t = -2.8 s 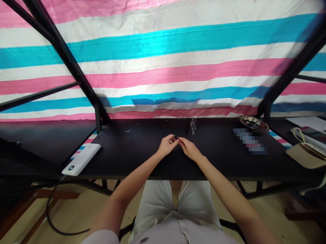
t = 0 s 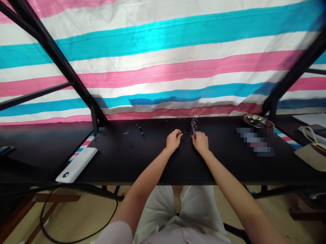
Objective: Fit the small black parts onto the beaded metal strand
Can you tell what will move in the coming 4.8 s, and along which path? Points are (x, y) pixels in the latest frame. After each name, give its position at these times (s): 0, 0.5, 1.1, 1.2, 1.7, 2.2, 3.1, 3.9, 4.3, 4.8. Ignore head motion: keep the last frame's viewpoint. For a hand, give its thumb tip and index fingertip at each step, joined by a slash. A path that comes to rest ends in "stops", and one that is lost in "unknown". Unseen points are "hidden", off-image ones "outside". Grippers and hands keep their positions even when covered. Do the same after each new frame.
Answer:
small black clip with silver beads: (194, 134) (187, 137) (185, 136) (186, 137) (186, 137) (185, 138) (183, 138) (145, 130) stops
left hand: (182, 134)/(182, 133) (182, 137)/(183, 136) (181, 136)/(183, 134) (183, 137)/(184, 135) (187, 140)/(186, 140) (185, 138)/(185, 137) (177, 136)/(177, 135) (143, 139)/(146, 143) (143, 139)/(146, 143) (150, 140)/(152, 144)
right hand: (193, 136)/(194, 137) (191, 138)/(191, 140) (191, 139)/(192, 140) (191, 140)/(191, 141) (188, 139)/(188, 140) (185, 140)/(186, 139) (183, 140)/(183, 139) (145, 134)/(147, 135) (144, 134)/(147, 133) (159, 139)/(159, 139)

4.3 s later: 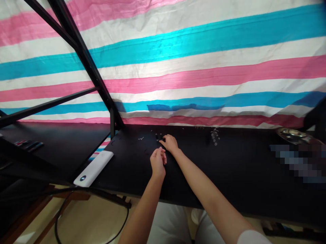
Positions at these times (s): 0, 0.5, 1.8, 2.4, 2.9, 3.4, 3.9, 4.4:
small black clip with silver beads: hidden (216, 142) (216, 139) (208, 139) (208, 139) (202, 144) (197, 146) (195, 146)
left hand: (162, 147)/(163, 152) (169, 149)/(171, 154) (201, 140)/(201, 139) (200, 139)/(198, 138) (201, 139)/(200, 138) (197, 145)/(197, 143) (193, 145)/(192, 143) (191, 144)/(190, 141)
right hand: (160, 141)/(162, 140) (176, 147)/(175, 148) (213, 142)/(212, 142) (211, 144)/(208, 142) (212, 145)/(209, 142) (203, 146)/(200, 140) (201, 149)/(200, 136) (200, 149)/(199, 137)

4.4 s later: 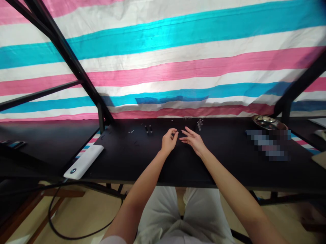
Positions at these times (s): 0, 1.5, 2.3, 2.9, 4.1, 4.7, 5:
small black clip with silver beads: (180, 134) (174, 138) (154, 130) stops
left hand: (177, 134)/(177, 131) (157, 129)/(159, 129) (142, 130)/(144, 130) (143, 130)/(145, 130) (193, 132)/(195, 122) (189, 126)/(188, 126) (189, 126)/(188, 126)
right hand: (185, 138)/(184, 127) (172, 142)/(175, 142) (153, 133)/(155, 133) (159, 134)/(160, 134) (198, 131)/(202, 130) (197, 131)/(197, 131) (196, 132)/(197, 131)

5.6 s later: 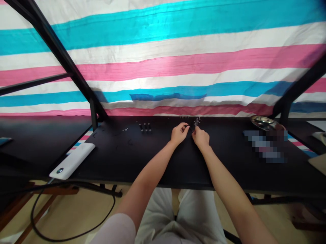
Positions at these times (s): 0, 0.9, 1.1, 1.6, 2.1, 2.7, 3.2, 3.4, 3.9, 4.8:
small black clip with silver beads: (192, 129) (189, 130) (188, 129) (178, 135) (156, 128) (153, 127) stops
left hand: (189, 128)/(188, 126) (191, 130)/(190, 128) (189, 130)/(189, 127) (171, 137)/(171, 139) (176, 141)/(176, 145) (178, 145)/(177, 150) (178, 144)/(178, 147) (178, 144)/(177, 147) (176, 143)/(170, 151) (175, 141)/(169, 149)
right hand: (194, 133)/(195, 131) (189, 132)/(189, 133) (188, 132)/(186, 132) (178, 137)/(178, 137) (156, 131)/(158, 132) (154, 131)/(155, 130) (153, 132)/(154, 130) (154, 132)/(155, 130) (163, 134)/(164, 133) (197, 121)/(199, 121)

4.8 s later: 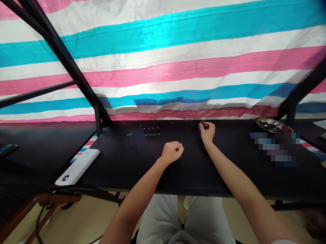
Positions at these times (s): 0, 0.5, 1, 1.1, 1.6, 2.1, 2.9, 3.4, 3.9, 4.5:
small black clip with silver beads: (203, 126) (201, 126) (194, 128) (189, 130) (179, 137) (180, 136) (182, 138) (180, 138) (174, 138) (162, 131)
left hand: (182, 145)/(176, 154) (182, 145)/(176, 154) (181, 143)/(179, 148) (179, 141)/(178, 137) (178, 141)/(178, 138) (177, 135)/(174, 135) (182, 141)/(181, 141) (178, 138)/(177, 138) (164, 131)/(163, 136) (157, 133)/(156, 136)
right hand: (202, 124)/(204, 124) (200, 125)/(201, 124) (194, 129)/(194, 129) (190, 131)/(190, 131) (181, 139)/(180, 137) (187, 134)/(183, 130) (190, 131)/(184, 129) (182, 139)/(179, 135) (174, 139)/(174, 139) (163, 135)/(164, 135)

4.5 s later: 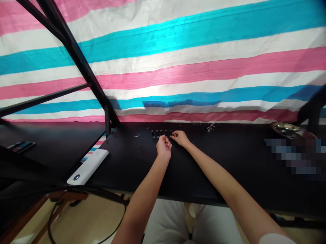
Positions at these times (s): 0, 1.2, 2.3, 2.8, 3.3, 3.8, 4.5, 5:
small black clip with silver beads: (209, 129) (210, 131) (202, 133) (187, 141) (187, 138) stops
left hand: (165, 135)/(164, 138) (168, 135)/(167, 139) (176, 135)/(174, 139) (185, 144)/(186, 139) (182, 136)/(179, 136) (184, 137)/(180, 137) (182, 135)/(178, 137) (181, 135)/(178, 137)
right hand: (171, 137)/(172, 137) (209, 136)/(210, 135) (200, 133)/(202, 134) (186, 142)/(187, 143) (187, 141)/(190, 144) (188, 140)/(191, 143) (189, 139)/(191, 142) (189, 140)/(188, 141)

